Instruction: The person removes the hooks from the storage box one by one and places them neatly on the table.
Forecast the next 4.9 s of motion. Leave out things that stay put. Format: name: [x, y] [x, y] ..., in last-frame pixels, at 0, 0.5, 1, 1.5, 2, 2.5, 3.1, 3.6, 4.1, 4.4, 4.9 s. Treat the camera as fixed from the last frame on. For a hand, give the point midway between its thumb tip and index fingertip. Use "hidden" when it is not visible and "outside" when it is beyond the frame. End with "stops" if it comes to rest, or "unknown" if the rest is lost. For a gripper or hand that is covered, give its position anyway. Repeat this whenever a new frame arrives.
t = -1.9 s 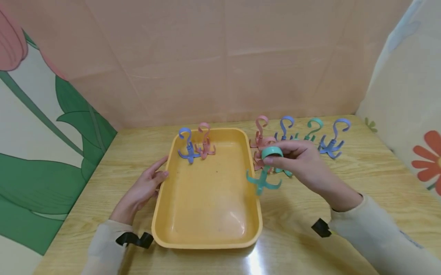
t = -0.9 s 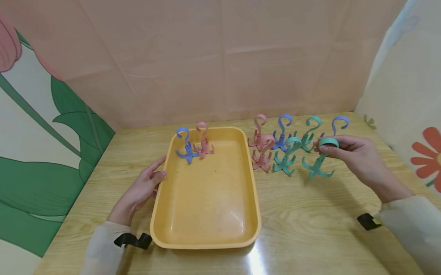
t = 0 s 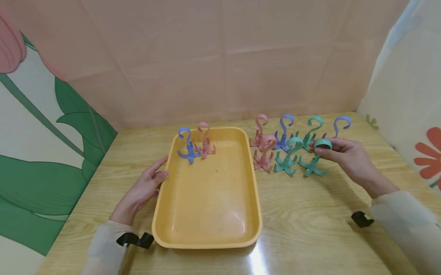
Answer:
right hand: [325, 149] [324, 150] [322, 152] [327, 144] [331, 132] [308, 123] [247, 128] [221, 122] [210, 123] [209, 121] [216, 121]

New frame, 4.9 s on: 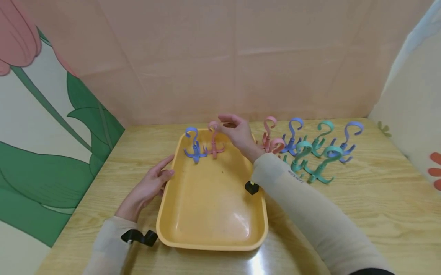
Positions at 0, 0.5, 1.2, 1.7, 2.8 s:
right hand: [224, 122] [218, 126] [221, 132] stops

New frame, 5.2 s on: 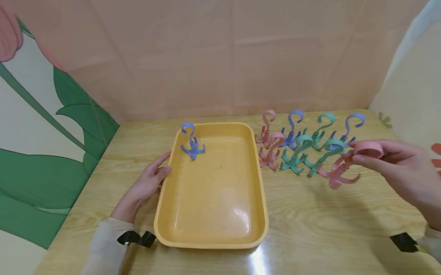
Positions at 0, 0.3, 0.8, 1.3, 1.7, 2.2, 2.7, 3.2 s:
pink plastic four-prong hook: [347, 163] [359, 163] [362, 160] [354, 160] stops
right hand: [363, 152] [379, 149] [381, 147] [368, 149] [366, 149] [368, 148] [381, 134] [356, 124]

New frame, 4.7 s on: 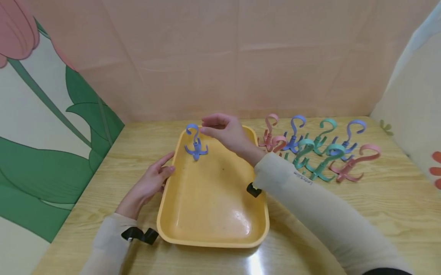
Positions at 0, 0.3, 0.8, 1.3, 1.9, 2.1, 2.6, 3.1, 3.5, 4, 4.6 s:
blue plastic four-prong hook: [196, 143] [196, 143] [196, 143] [195, 142] [195, 143] [195, 143] [194, 143] [196, 145] [200, 146] [214, 147] [228, 152]
right hand: [209, 126] [206, 123] [200, 123] [195, 131] [196, 134] [195, 134] [195, 135] [196, 136] [200, 137] [216, 134] [231, 140]

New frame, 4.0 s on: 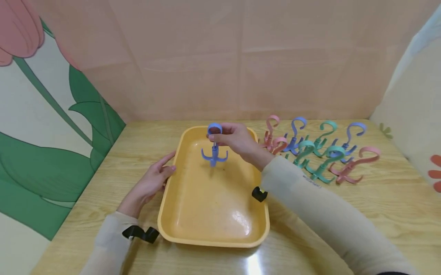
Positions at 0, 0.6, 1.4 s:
blue plastic four-prong hook: [215, 147] [229, 152] [258, 160]
right hand: [217, 134] [232, 140] [265, 149]

